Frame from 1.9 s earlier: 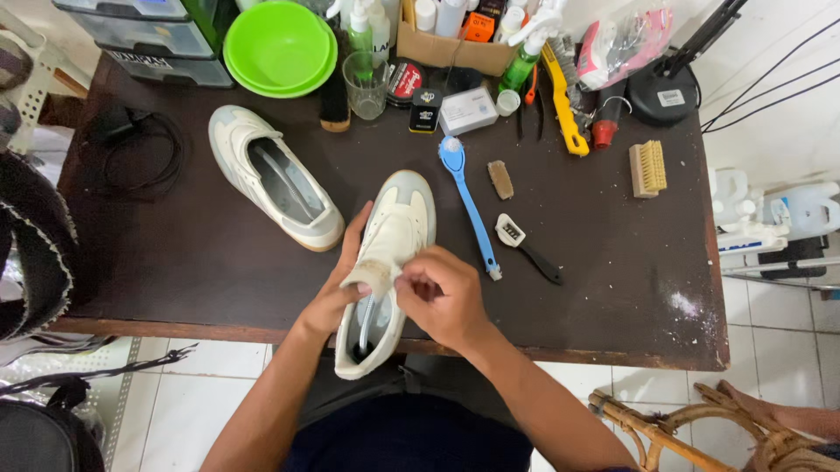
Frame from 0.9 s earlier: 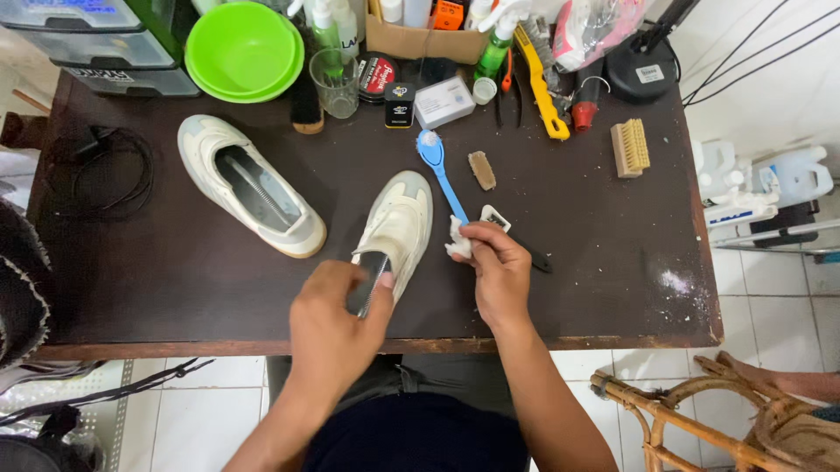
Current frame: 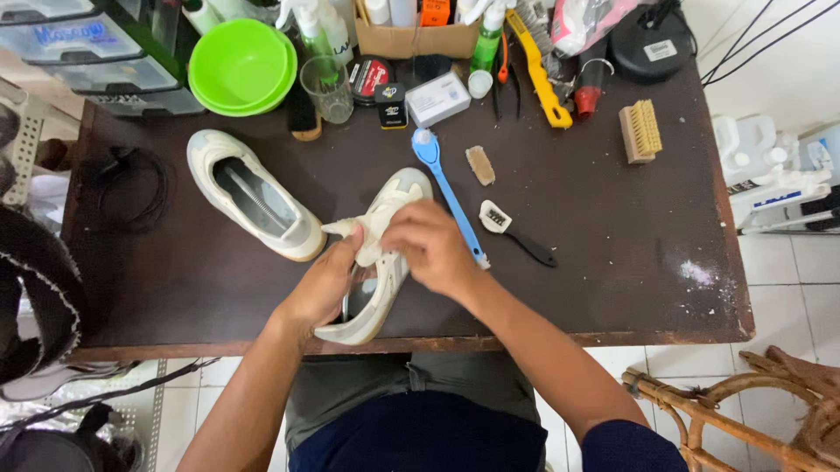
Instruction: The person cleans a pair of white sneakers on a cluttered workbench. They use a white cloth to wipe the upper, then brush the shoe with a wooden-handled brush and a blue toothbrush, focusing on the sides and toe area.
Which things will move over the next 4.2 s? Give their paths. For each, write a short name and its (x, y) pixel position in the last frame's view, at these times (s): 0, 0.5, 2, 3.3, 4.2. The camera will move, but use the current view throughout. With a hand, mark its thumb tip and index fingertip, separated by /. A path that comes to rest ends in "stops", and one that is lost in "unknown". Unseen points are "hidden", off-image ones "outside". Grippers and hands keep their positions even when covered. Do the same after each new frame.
white sneaker with gum sole: (381, 260) (374, 260) (382, 257) (362, 284) (357, 289)
left hand: (359, 226)/(389, 243) (367, 225)/(391, 254) (375, 239)/(389, 240) (450, 385)/(408, 287) (438, 393)/(397, 308)
right hand: (387, 240)/(382, 252) (381, 236)/(382, 239) (402, 226)/(392, 234) (417, 260)/(401, 262) (437, 270)/(413, 273)

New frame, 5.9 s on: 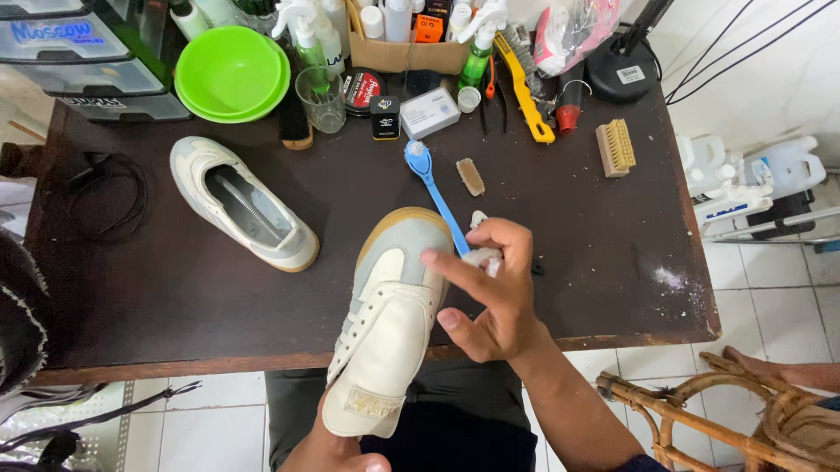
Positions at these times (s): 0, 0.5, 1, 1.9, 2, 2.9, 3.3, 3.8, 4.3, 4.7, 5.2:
white sneaker with gum sole: hidden hidden hidden (385, 253) (381, 250) (360, 245) (360, 245) (360, 245) (360, 245) (360, 245) (353, 235)
white sneaker with gum sole: (243, 203) (243, 203) (243, 203) (243, 203) (243, 203) (241, 214) (220, 238) stops
small white cloth: (483, 258) (486, 250) (438, 261) hidden hidden (511, 215) stops
large wooden shoe brush with dark bristles: (295, 121) (295, 121) (295, 121) (295, 121) (295, 121) (295, 121) (290, 107) (276, 127) (313, 194) (371, 247) (443, 236)
spring shoe tree with black ends: (252, 208) (252, 208) (252, 208) (252, 208) (252, 208) (232, 221) (208, 255) (201, 255) stops
right hand: (444, 321)/(427, 256) (440, 320)/(428, 254) (433, 290)/(425, 232) (412, 275)/(399, 232) (405, 269)/(394, 239) (391, 211)/(377, 201) (304, 151)/(307, 154) (294, 137)/(298, 142) (385, 220)/(394, 222) (480, 264)/(431, 252) (472, 258)/(442, 238)

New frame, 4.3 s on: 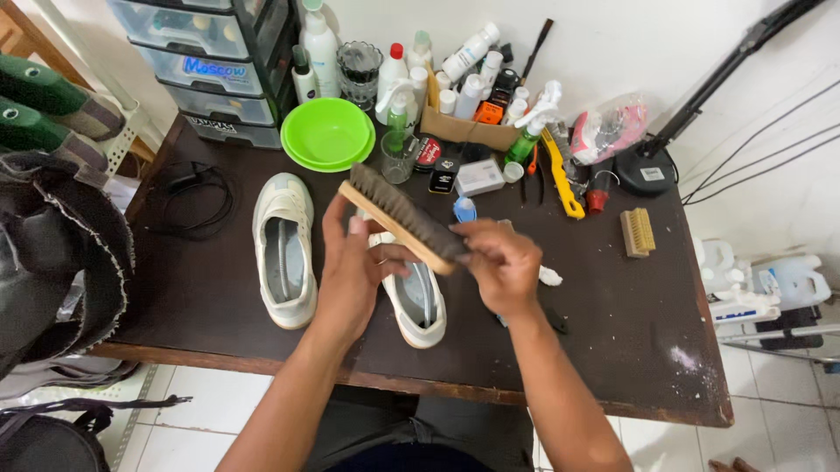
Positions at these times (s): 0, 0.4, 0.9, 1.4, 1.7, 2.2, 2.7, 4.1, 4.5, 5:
white sneaker with gum sole: (409, 282) (409, 282) (402, 268) (383, 316) (385, 333) (388, 337) (399, 358) (402, 358) (398, 372) (398, 384)
large wooden shoe brush with dark bristles: (403, 220) (448, 268) (490, 278) (461, 364) (515, 277) (436, 412) (525, 305) (450, 415) (514, 332) (530, 336)
left hand: (355, 229)/(352, 201) (434, 272)/(413, 209) (418, 300)/(373, 267) (376, 357)/(372, 352) (364, 358)/(381, 355) (362, 368)/(361, 356) (357, 390)/(361, 368) (369, 384)/(370, 376) stops
right hand: (457, 251)/(464, 253) (537, 295)/(496, 280) (516, 300)/(487, 281) (473, 406)/(485, 357) (515, 337)/(512, 312) (521, 325)/(523, 301) (536, 349)/(555, 305) (495, 432)/(491, 394) (515, 378)/(528, 349) (540, 369)/(555, 334)

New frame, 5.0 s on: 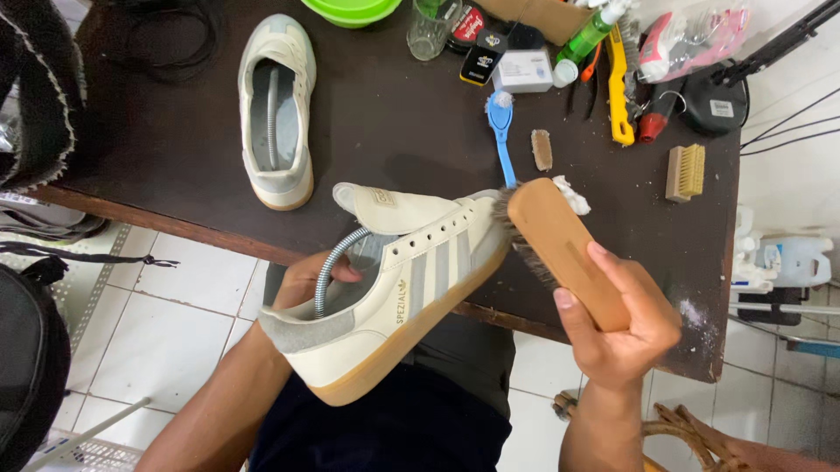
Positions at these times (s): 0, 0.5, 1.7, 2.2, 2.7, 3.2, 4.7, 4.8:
white sneaker with gum sole: (391, 288) (389, 306) (465, 274) (471, 273) (472, 304) (451, 300) (420, 223) (405, 240)
large wooden shoe brush with dark bristles: (564, 254) (581, 262) (560, 205) (509, 212) (483, 252) (557, 185) (458, 284) (555, 198)
left hand: (357, 282)/(369, 274) (351, 309)/(352, 298) (359, 317)/(402, 213) (358, 281)/(403, 213) (420, 287)/(438, 215) (409, 290)/(418, 221) (361, 221)/(410, 219) (347, 245)/(394, 241)
right hand: (569, 293)/(597, 256) (581, 308)/(615, 269) (553, 259)/(575, 226) (539, 243)/(514, 222) (516, 279)/(501, 270) (568, 224)/(558, 206) (493, 294)/(485, 297) (543, 257)/(560, 238)

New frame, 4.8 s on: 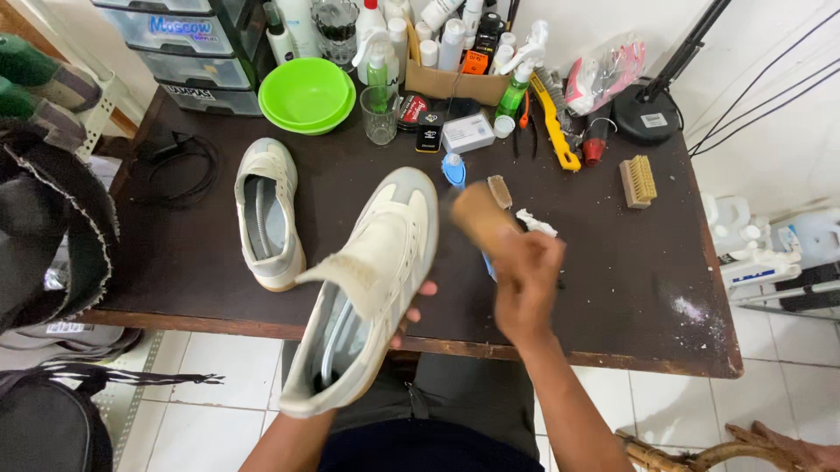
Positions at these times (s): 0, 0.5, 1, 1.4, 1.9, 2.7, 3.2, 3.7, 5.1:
white sneaker with gum sole: (367, 288) (367, 345) (376, 317) (389, 262) (374, 215) stops
white sneaker with gum sole: (269, 214) (269, 214) (269, 214) (269, 214) (267, 213) (291, 245) (348, 291) (388, 334) (453, 308)
large wooden shoe brush with dark bristles: (491, 228) (456, 270) (500, 236) (439, 240) (416, 202) (348, 400) (431, 282) (496, 293) (532, 311)
spring shoe tree with black ends: (259, 216) (259, 216) (259, 216) (259, 216) (264, 213) (236, 273) (286, 314) (339, 402) (498, 370)
left hand: (337, 307)/(380, 296) (338, 324)/(371, 316) (348, 318)/(365, 280) (355, 261)/(361, 235) (255, 223)/(231, 223) (272, 284)/(290, 260) (312, 333)/(315, 321) (343, 387)/(365, 275) (428, 287)/(426, 230)
right hand: (496, 280)/(504, 261) (483, 288)/(475, 263) (519, 270)/(511, 256) (431, 294)/(422, 254) (396, 252)/(417, 226) (396, 388)/(383, 358) (448, 303)/(411, 288) (525, 282)/(522, 248) (522, 365)/(537, 337)

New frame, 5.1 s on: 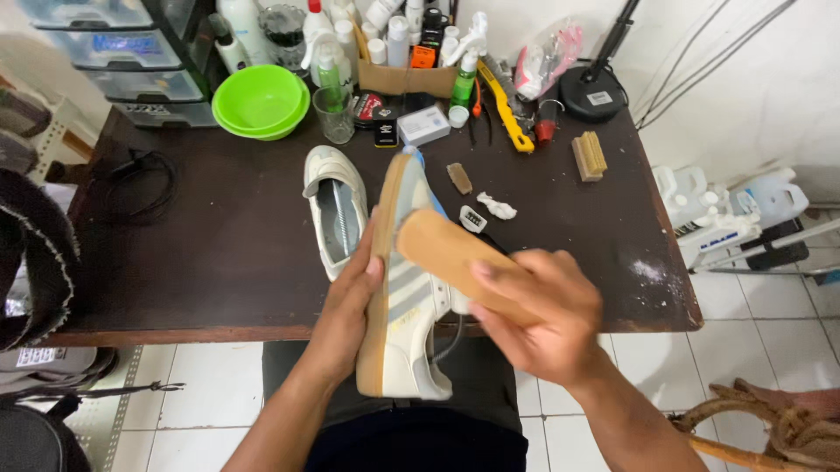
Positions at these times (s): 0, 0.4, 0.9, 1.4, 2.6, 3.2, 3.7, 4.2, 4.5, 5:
white sneaker with gum sole: (407, 282) (422, 187) (393, 165) (330, 165) (307, 249) (317, 229) (310, 225) (286, 239) (212, 256) (273, 264)
large wooden shoe brush with dark bristles: (466, 266) (451, 244) (469, 265) (484, 247) (560, 219) (555, 236) stops
spring shoe tree with black ends: (454, 336) (455, 274) (456, 200) (412, 167) (353, 295) (355, 269) (377, 287) (367, 330) (490, 233) (515, 193)
left hand: (376, 261)/(376, 213) (381, 185)/(362, 131) (358, 171)/(330, 127) (295, 179)/(255, 155) (252, 256)/(313, 227) (259, 247)/(286, 226) (239, 229)/(275, 203) (221, 235)/(268, 233) (159, 268)/(218, 239) (225, 278)/(272, 255)
right hand: (473, 326)/(479, 293) (470, 295)/(470, 274) (477, 313)/(474, 267) (484, 295)/(490, 252) (583, 229)/(577, 230) (350, 321)/(359, 306) (355, 327)/(381, 302) (404, 404)/(429, 396) (500, 300)/(490, 292) (458, 252)/(457, 225)

